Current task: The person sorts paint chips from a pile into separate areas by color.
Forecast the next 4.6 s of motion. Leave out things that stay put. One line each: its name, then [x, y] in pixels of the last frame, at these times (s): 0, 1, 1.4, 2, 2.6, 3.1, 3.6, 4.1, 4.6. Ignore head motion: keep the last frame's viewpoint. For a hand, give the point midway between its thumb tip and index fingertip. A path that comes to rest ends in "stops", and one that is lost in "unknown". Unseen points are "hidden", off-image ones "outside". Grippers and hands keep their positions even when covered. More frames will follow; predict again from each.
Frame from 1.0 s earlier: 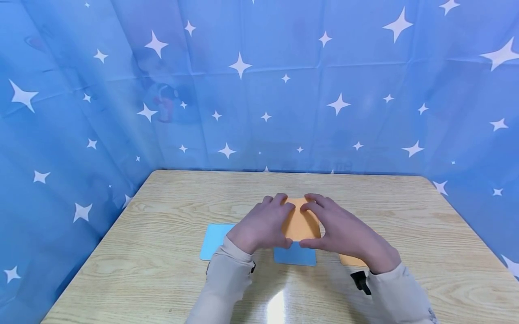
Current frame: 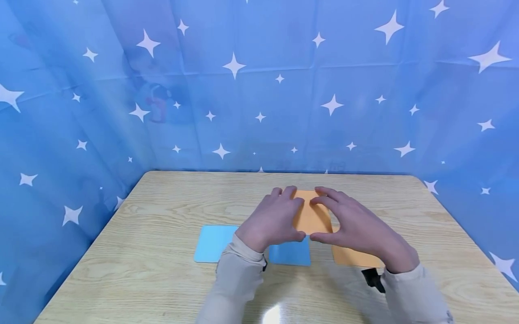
orange square paint chip: [312, 212] [365, 232] [360, 243] [360, 245] [357, 250] stops
left hand: [310, 222] [370, 249] [368, 254] [367, 258] [339, 230] [287, 217] [285, 241] [289, 249] [290, 242]
right hand: [317, 221] [372, 240] [365, 250] [366, 252] [344, 236] [316, 229] [302, 245] [301, 249] [302, 243]

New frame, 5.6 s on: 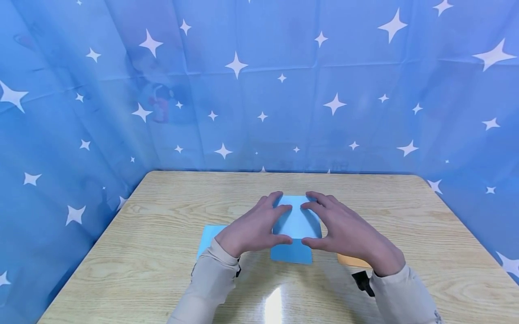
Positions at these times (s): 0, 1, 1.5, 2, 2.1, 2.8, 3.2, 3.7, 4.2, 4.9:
blue square paint chip: [296, 217] [290, 215] [249, 211] [220, 219] [220, 222] [220, 239] [224, 241] [222, 245] stops
left hand: [299, 225] [292, 224] [253, 217] [223, 225] [221, 227] [223, 242] [225, 244] [243, 232] [275, 226] [290, 248]
right hand: [309, 225] [302, 226] [260, 220] [230, 226] [228, 228] [229, 243] [232, 245] [245, 227] [289, 222] [301, 252]

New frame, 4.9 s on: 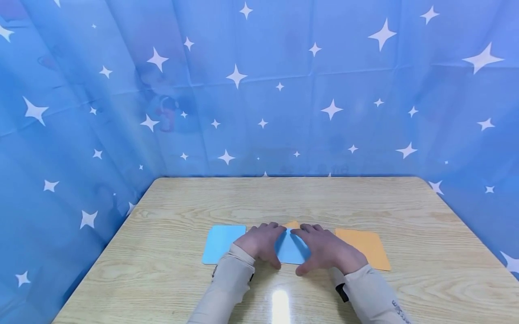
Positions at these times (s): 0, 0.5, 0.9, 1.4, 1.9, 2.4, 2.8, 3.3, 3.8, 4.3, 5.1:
blue square paint chip: [292, 246] [291, 248] [290, 237] [292, 222] [291, 219] [257, 210] [224, 212] [221, 232] [222, 240] stops
left hand: [290, 249] [291, 251] [289, 242] [289, 231] [288, 228] [255, 220] [224, 221] [221, 240] [223, 249] [233, 241] [276, 216]
right hand: [300, 252] [299, 251] [300, 242] [304, 228] [303, 225] [268, 216] [236, 218] [233, 238] [235, 248] [234, 240] [295, 217]

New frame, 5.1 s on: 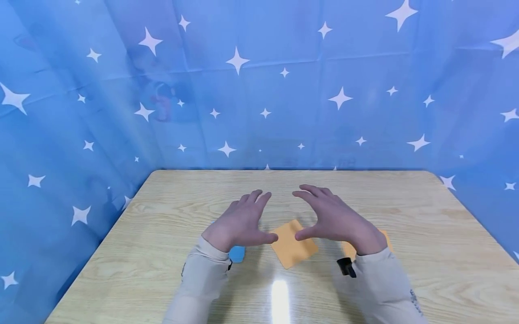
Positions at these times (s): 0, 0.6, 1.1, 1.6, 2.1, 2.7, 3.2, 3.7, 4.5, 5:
orange square paint chip: [293, 243] [295, 245] [294, 246] [293, 246] [296, 249] [297, 250] [297, 250] [291, 229] [297, 218] [340, 216]
left hand: [280, 215] [294, 247] [293, 252] [292, 252] [297, 254] [297, 254] [298, 253] [292, 236] [296, 226] [337, 223]
right hand: [301, 216] [299, 244] [299, 246] [298, 245] [300, 251] [300, 252] [303, 253] [300, 230] [307, 222] [346, 219]

